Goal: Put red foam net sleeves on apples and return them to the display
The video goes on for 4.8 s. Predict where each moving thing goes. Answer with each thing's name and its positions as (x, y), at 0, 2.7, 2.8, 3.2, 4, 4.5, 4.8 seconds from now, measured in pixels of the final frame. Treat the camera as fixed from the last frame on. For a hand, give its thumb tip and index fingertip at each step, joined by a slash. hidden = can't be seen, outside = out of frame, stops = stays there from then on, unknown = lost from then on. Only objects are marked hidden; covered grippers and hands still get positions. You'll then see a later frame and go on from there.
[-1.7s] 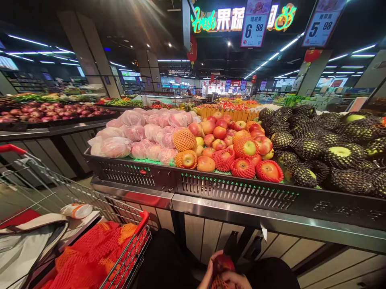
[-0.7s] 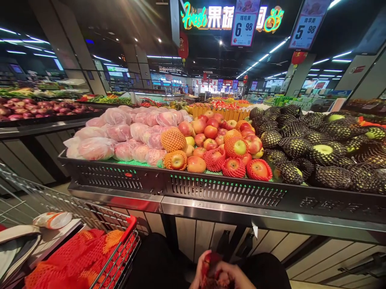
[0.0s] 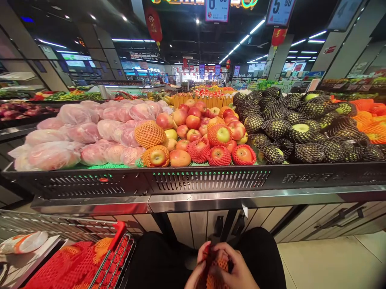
dark red apple: (212, 258) (208, 263) (208, 263) (208, 258) (215, 262) (218, 261) (221, 261)
orange foam net sleeve: (217, 271) (211, 256) (211, 257) (209, 254) (214, 259) (220, 260) (223, 262)
left hand: (202, 260)/(209, 244) (200, 249)/(214, 243) (199, 249)/(215, 246) (197, 248)/(210, 243) (202, 252)/(209, 244) (213, 255)/(214, 245) (217, 262)/(213, 265)
right hand: (213, 269)/(210, 257) (225, 257)/(224, 261) (224, 260)/(218, 263) (223, 252)/(221, 255) (218, 249)/(215, 257) (216, 273)/(217, 248) (214, 274)/(215, 247)

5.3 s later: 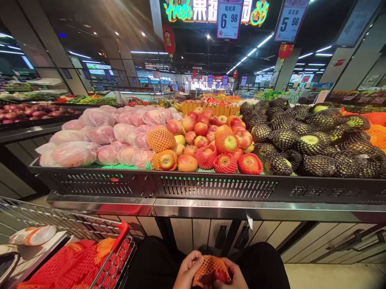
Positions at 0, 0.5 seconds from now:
dark red apple: (216, 275) (221, 268)
orange foam net sleeve: (211, 271) (219, 275)
left hand: (203, 257)/(199, 264) (210, 275)/(212, 281)
right hand: (215, 284)/(213, 265) (224, 266)/(217, 263)

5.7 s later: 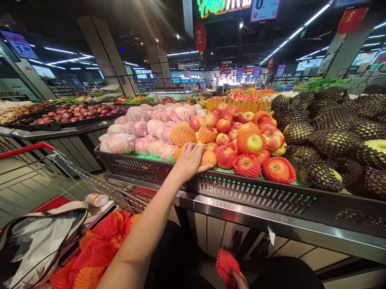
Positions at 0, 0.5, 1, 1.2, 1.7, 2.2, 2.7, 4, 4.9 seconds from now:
orange-yellow apple: (207, 159) (186, 183) (219, 244) (224, 254) (221, 265) (218, 273) (216, 260) (225, 284) outside
red foam net sleeve: hidden (226, 267) outside outside outside (225, 282) (219, 259) (227, 287) outside
left hand: (212, 165)/(206, 146) (166, 177)/(193, 172) (207, 236)/(220, 229) (220, 257)/(225, 239) outside/(227, 263) (213, 266)/(224, 255) (208, 248)/(217, 240) (221, 253)/(218, 264) outside/(232, 271)

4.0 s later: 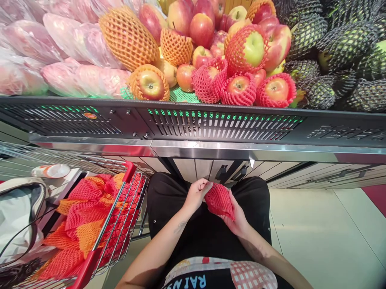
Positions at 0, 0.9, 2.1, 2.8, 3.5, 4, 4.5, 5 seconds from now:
orange-yellow apple: (218, 199) (223, 203) (222, 201) (177, 148) (152, 15) outside stops
red foam net sleeve: (220, 201) (223, 201) (222, 200) (183, 144) (153, 22) outside stops
red and yellow apple: (201, 29) (201, 29) (201, 29) (201, 29) (201, 29) (206, 25) (204, 20) outside
left hand: (213, 182)/(211, 190) (225, 206)/(222, 191) (217, 197)/(219, 192) (208, 160)/(178, 134) (210, 64)/(184, 68) (209, 40)/(205, 18) (214, 45)/(204, 9) (212, 11)/outside
right hand: (229, 189)/(219, 187) (231, 190)/(230, 191) (214, 210)/(224, 185) (217, 199)/(230, 180) (218, 194)/(227, 178) (174, 91)/(194, 65) (176, 83)/(192, 61) (180, 96)/(192, 72)

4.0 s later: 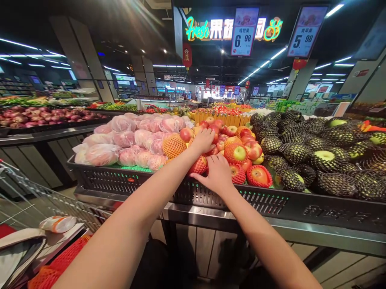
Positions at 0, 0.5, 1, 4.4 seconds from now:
red and yellow apple: (213, 136) (212, 134) (213, 128) hidden
left hand: (214, 144)/(213, 135) (217, 146)/(212, 132) (216, 138)/(215, 122) (216, 272)/(209, 275)

